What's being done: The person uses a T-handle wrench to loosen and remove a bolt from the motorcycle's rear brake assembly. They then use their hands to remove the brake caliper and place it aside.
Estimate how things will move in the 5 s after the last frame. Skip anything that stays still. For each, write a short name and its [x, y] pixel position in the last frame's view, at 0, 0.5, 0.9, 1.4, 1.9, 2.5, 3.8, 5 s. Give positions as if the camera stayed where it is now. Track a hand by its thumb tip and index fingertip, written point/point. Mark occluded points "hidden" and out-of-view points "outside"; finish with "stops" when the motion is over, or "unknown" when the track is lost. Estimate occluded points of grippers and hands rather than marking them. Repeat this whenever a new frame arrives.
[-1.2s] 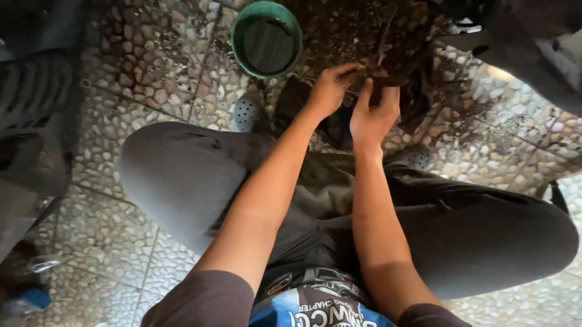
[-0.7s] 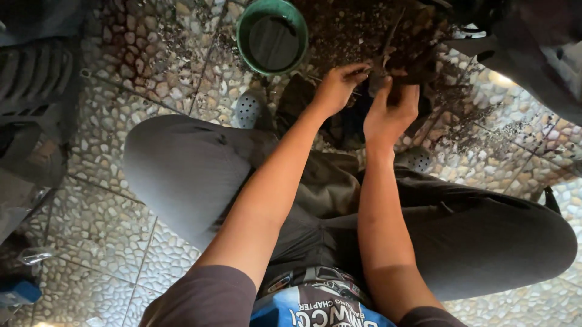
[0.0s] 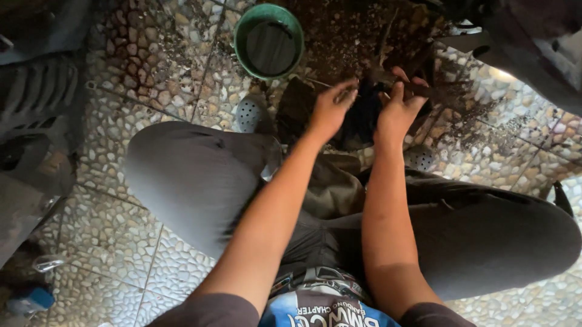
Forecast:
dark T-handle wrench: [386, 79] [376, 85] [371, 88] [369, 88] [372, 95] [371, 96] [377, 98] [379, 92]
right hand: [399, 84]/[410, 76] [378, 92]/[376, 76] [379, 93]/[376, 77] [371, 92]/[367, 79] [376, 89]/[385, 86] [365, 92]/[371, 91] [389, 87]/[393, 87] [392, 85]/[396, 85]

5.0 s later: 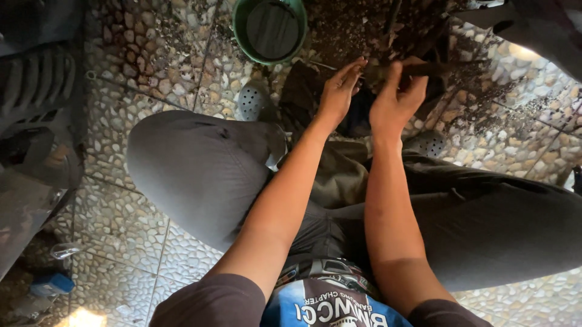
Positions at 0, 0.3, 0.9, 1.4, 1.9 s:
dark T-handle wrench: [384, 73] [382, 73] [375, 46] [370, 43] [367, 48]
left hand: [356, 71]/[363, 61] [357, 70]/[365, 60] [359, 66]/[364, 57] [368, 64]/[364, 50] [367, 61]/[364, 55]
right hand: [398, 64]/[402, 63] [394, 65]/[399, 63] [377, 48]/[373, 33] [381, 46]/[381, 33] [373, 50]/[370, 37]

